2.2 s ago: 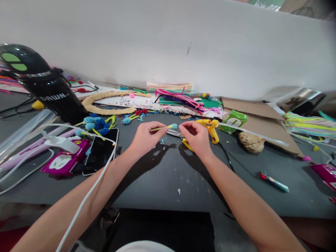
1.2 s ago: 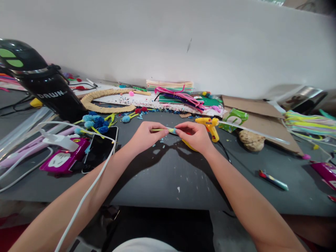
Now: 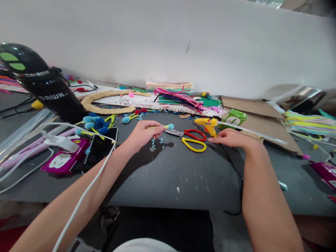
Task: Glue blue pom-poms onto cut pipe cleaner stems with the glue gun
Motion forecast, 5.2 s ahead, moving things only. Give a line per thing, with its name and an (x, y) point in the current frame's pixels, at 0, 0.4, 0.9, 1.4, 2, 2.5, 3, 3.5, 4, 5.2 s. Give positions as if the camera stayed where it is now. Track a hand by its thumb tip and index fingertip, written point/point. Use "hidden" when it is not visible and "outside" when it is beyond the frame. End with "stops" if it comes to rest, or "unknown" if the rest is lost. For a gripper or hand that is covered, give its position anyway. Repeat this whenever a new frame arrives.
green pipe cleaner stem with light blue pom-pom: (167, 127) (167, 126) (165, 126) (165, 126) (165, 126) (165, 126) (165, 126) (166, 124) (164, 122) (160, 117)
yellow hot glue gun: (209, 125) (208, 121) (197, 126) (196, 126) (197, 126) (196, 126) (197, 126) (208, 122) (209, 125) (209, 125)
left hand: (166, 128)/(165, 131) (166, 128)/(164, 131) (165, 127)/(163, 130) (165, 128)/(163, 130) (165, 128)/(163, 130) (164, 128)/(163, 129) (164, 127)/(163, 129) (165, 126)/(163, 127) (164, 124)/(161, 126) (160, 119)/(160, 121)
right hand: (209, 140)/(223, 143) (201, 127)/(203, 126) (190, 134)/(189, 134) (189, 135)/(187, 134) (189, 135)/(186, 133) (190, 135)/(186, 133) (190, 135)/(186, 132) (200, 128)/(201, 128) (211, 137)/(222, 137) (169, 136)/(163, 134)

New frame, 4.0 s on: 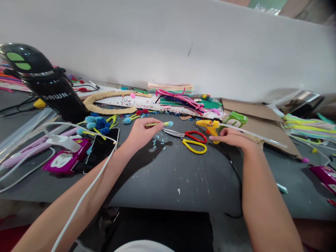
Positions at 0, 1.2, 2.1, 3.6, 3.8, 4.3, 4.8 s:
green pipe cleaner stem with light blue pom-pom: (166, 124) (163, 119) (173, 126) stops
left hand: (166, 126)/(163, 127) (162, 121)/(161, 122) (171, 128)/(171, 129) (170, 127)/(169, 127) (168, 126)/(168, 126) (169, 129)/(170, 128) (169, 128)/(171, 128)
right hand: (212, 139)/(223, 139) (171, 138)/(165, 135) (171, 131)/(173, 132) (172, 132)/(171, 134) (178, 130)/(176, 131) stops

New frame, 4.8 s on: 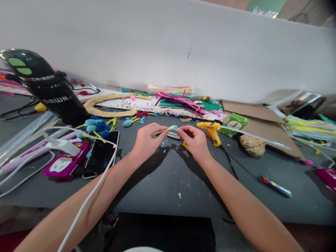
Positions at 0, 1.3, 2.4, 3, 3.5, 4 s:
right hand: (178, 130)/(178, 133) (179, 132)/(177, 130) (183, 133)/(181, 134) (178, 135)/(178, 135) (192, 150)/(201, 156) (209, 136)/(216, 137)

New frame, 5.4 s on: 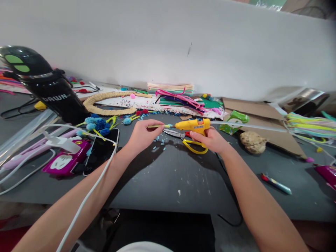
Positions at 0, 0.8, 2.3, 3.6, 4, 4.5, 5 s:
green pipe cleaner stem with light blue pom-pom: (166, 126) (166, 126) (164, 124) (170, 124) (171, 125) (173, 127) (173, 127)
yellow hot glue gun: (197, 126) (198, 126) (210, 126) stops
left hand: (165, 128)/(165, 128) (165, 128)/(164, 128) (163, 125)/(161, 125) (168, 125)/(167, 127) (170, 126)/(168, 129) (172, 129)/(170, 131) (171, 129)/(170, 131)
right hand: (191, 134)/(190, 136) (191, 134)/(193, 137) (205, 152)/(205, 155) (170, 136)/(172, 139) stops

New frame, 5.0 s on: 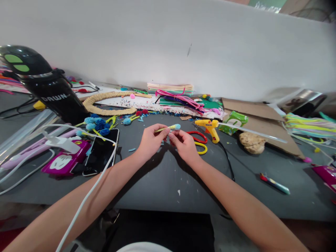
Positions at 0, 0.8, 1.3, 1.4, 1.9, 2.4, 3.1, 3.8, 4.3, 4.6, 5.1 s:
right hand: (169, 134)/(170, 137) (169, 135)/(169, 139) (180, 130)/(181, 133) (180, 130)/(180, 133) (176, 131)/(177, 134) (177, 131)/(178, 135) (180, 132)/(180, 130) (178, 137)/(177, 133) (177, 137)/(178, 135) (177, 137)/(178, 134) (183, 131)/(182, 134)

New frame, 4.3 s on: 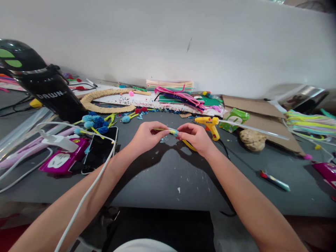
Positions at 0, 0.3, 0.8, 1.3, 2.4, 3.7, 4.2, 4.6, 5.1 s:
green pipe cleaner stem with light blue pom-pom: (171, 131) (171, 131) (170, 129) (166, 123) (169, 123) (171, 126) (172, 130) stops
left hand: (171, 132)/(169, 132) (171, 132)/(169, 133) (168, 129)/(166, 132) (164, 125)/(162, 127) (166, 125)/(164, 126) (168, 128)/(167, 129) (170, 132)/(170, 133) stops
right hand: (177, 135)/(178, 132) (177, 134)/(178, 132) (183, 128)/(182, 131) (188, 124)/(187, 131) (186, 125)/(190, 136) (181, 130)/(178, 129) (178, 132)/(177, 132) stops

